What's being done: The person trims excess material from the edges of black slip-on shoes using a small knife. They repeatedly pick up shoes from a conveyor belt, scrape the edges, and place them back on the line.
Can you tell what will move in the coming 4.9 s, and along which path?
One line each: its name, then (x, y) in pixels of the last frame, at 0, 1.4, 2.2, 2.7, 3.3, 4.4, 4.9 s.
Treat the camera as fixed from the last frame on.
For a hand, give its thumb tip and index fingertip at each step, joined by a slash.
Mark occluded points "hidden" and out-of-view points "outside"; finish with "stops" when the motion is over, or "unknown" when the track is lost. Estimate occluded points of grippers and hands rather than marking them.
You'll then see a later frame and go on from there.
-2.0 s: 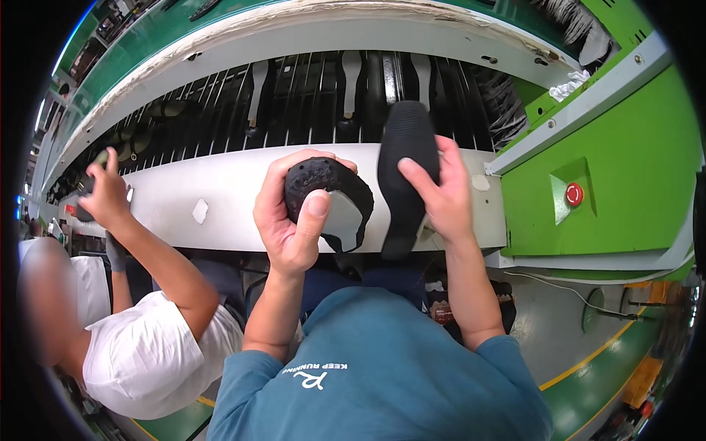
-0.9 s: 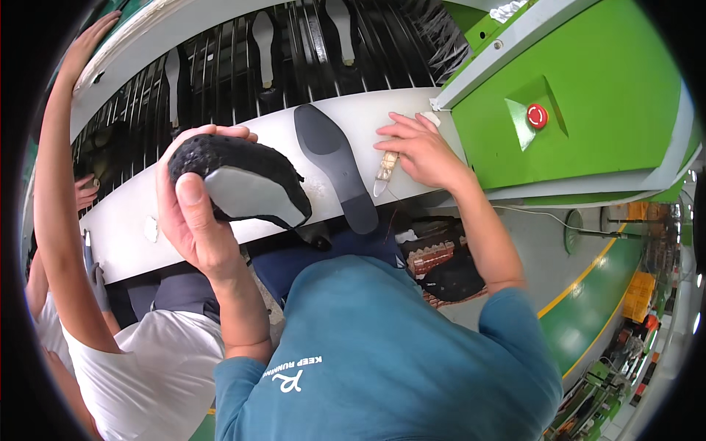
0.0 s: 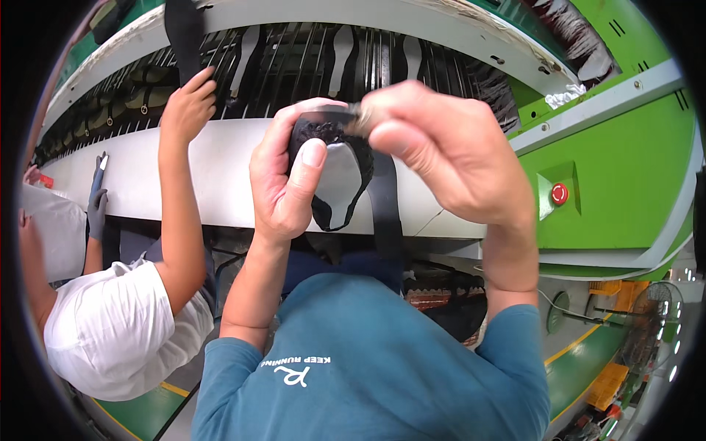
black polka-dot slip-on shoe on a green last: (333, 171) (334, 150) (313, 166) (333, 165) (322, 158) (333, 166) (312, 160)
black ribbed rubber sole: (385, 204) (385, 204) (385, 204) (385, 204) (385, 204) (377, 187) (351, 212)
small knife with a tape-wrapped handle: (364, 117) (373, 121) (380, 132) (391, 143) (362, 135) (473, 188) (473, 188)
left hand: (318, 143)/(324, 103) (343, 151)/(344, 111) (311, 147)/(321, 114) (339, 155)/(338, 123) (314, 124)/(325, 102) (328, 134)/(331, 107) (242, 150)/(323, 111)
right hand: (373, 139)/(370, 119) (388, 150)/(443, 113) (377, 159)/(421, 140) (383, 166)/(425, 149) (358, 152)/(370, 144) (372, 159)/(384, 151) (378, 192)/(385, 203)

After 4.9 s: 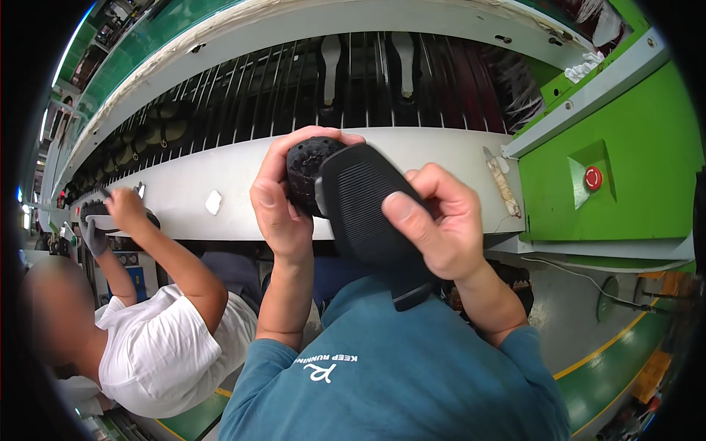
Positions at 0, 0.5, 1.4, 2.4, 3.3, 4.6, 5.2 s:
black polka-dot slip-on shoe on a green last: (320, 182) (330, 186) (330, 188) (331, 187) (329, 188) (330, 195) (330, 204)
black ribbed rubber sole: (377, 220) (352, 227) (351, 229) (351, 225) (348, 226) (350, 232) (353, 242)
left hand: (248, 186)/(328, 130) (312, 195)/(331, 132) (313, 192)/(331, 132) (314, 188)/(334, 130) (306, 194)/(330, 135) (310, 202)/(328, 143) (321, 209)/(333, 157)
right hand: (389, 205)/(401, 213) (358, 211)/(365, 214) (358, 211)/(369, 217) (357, 214)/(368, 215) (356, 213)/(367, 215) (358, 223)/(365, 221) (357, 234)/(368, 230)

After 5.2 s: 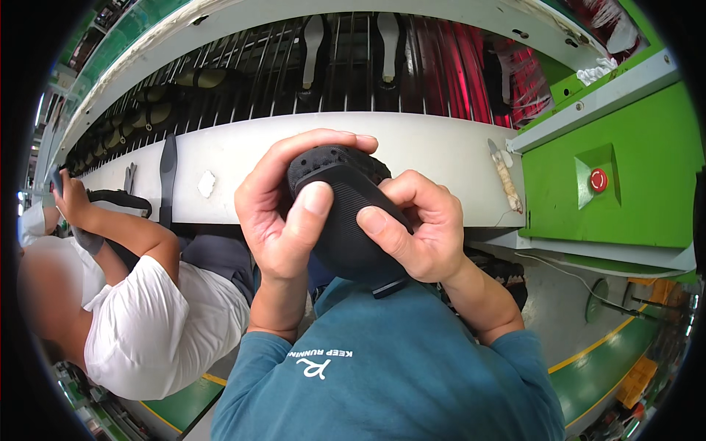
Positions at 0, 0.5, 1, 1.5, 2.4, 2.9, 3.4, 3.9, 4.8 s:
black polka-dot slip-on shoe on a green last: (336, 185) (332, 195) (328, 197) (326, 186) (339, 211) (337, 158) (339, 141) (361, 149) (296, 216)
black ribbed rubber sole: (355, 228) (354, 237) (348, 232) (344, 219) (368, 242) (358, 174) (355, 143) (382, 151) (302, 244)
left hand: (328, 191)/(341, 135) (333, 200)/(342, 148) (327, 196)/(341, 146) (322, 172)/(342, 130) (350, 230)/(360, 180) (285, 105)/(347, 74) (270, 80)/(338, 72) (311, 88)/(362, 83) (253, 248)/(267, 190)
right hand: (363, 220)/(373, 216) (360, 228)/(372, 225) (353, 228)/(364, 222) (353, 212)/(368, 211) (360, 258)/(381, 242) (330, 162)/(357, 151) (320, 104)/(352, 112) (351, 117)/(379, 120) (293, 244)/(316, 223)

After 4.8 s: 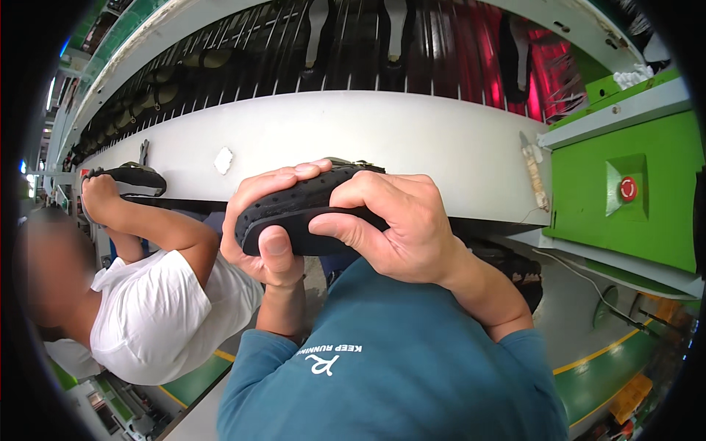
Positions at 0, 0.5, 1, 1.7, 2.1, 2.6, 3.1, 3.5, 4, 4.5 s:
black polka-dot slip-on shoe on a green last: (320, 201) (324, 202) (328, 206) (377, 227) (384, 223) (330, 199) (321, 178) (391, 154) (385, 125) (372, 139)
black ribbed rubber sole: (325, 232) (323, 236) (330, 232) (385, 255) (397, 262) (343, 227) (330, 198) (445, 162) (467, 189) (397, 158)
left hand: (271, 236)/(289, 171) (270, 259)/(275, 201) (293, 241)/(282, 191) (387, 277)/(384, 190) (402, 269)/(406, 205) (356, 227)/(328, 156) (235, 194)/(252, 166) (331, 138)/(315, 114) (428, 133)/(357, 39) (373, 107)/(335, 47)
right hand: (315, 231)/(341, 209) (309, 244)/(354, 224) (328, 234)/(386, 199) (386, 296)/(344, 170) (377, 282)/(360, 199) (371, 237)/(392, 168) (423, 228)/(416, 180) (411, 122)/(443, 97) (428, 167)/(462, 170) (370, 187)/(425, 104)

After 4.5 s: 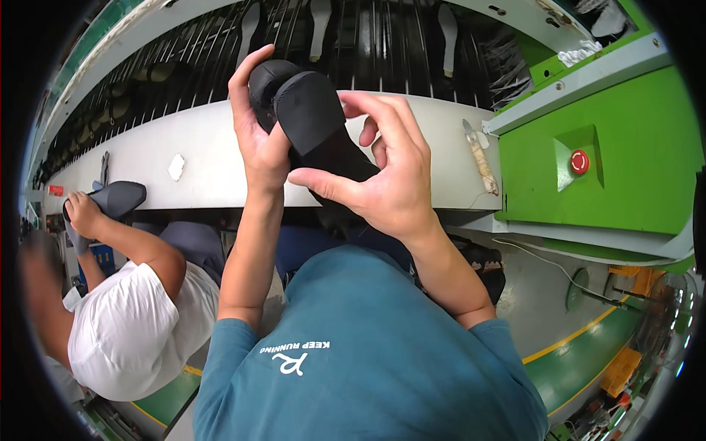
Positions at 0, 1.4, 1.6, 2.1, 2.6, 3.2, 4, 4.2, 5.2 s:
black polka-dot slip-on shoe on a green last: (303, 132) (303, 196) (308, 196) (289, 188) (295, 193) (306, 218) (303, 165) (299, 175) (308, 174)
black ribbed rubber sole: (328, 149) (319, 224) (322, 223) (308, 222) (310, 229) (319, 252) (307, 178) (305, 191) (310, 194)
left hand: (301, 102)/(269, 49) (278, 187)/(294, 113) (301, 190)/(292, 114) (299, 197)/(286, 115) (303, 189)/(295, 115) (315, 225)/(320, 165) (261, 176)/(251, 153) (261, 197)/(252, 168) (252, 189)/(246, 165)
right hand: (300, 176)/(348, 93) (330, 195)/(345, 188) (327, 198)/(343, 191) (309, 203)/(329, 188) (307, 188)/(317, 153) (312, 219)/(318, 141) (296, 181)/(304, 157) (295, 190)/(300, 176) (342, 187)/(348, 165)

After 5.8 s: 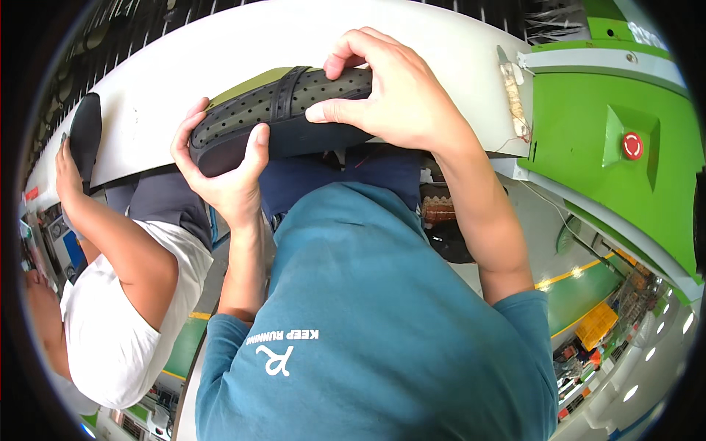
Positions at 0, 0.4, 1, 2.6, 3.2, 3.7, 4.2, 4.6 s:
black polka-dot slip-on shoe on a green last: (287, 114) (302, 107) (300, 74) (315, 57) (321, 46) (329, 48) hidden hidden
black ribbed rubber sole: (292, 141) (312, 128) (299, 80) (316, 78) (322, 60) (333, 61) hidden hidden
left hand: (266, 127)/(201, 113) (263, 121)/(201, 105) (328, 130)/(253, 81) (298, 63)/(280, 36) (260, 27)/(259, 40) (231, 27)/(260, 32) (230, 67)/(236, 65) (237, 74)/(240, 73)
right hand: (326, 110)/(336, 71) (385, 89)/(380, 66) (340, 109)/(373, 58) (340, 56)/(364, 29) (337, 32)/(379, 10) (380, 16)/(398, 7) unknown

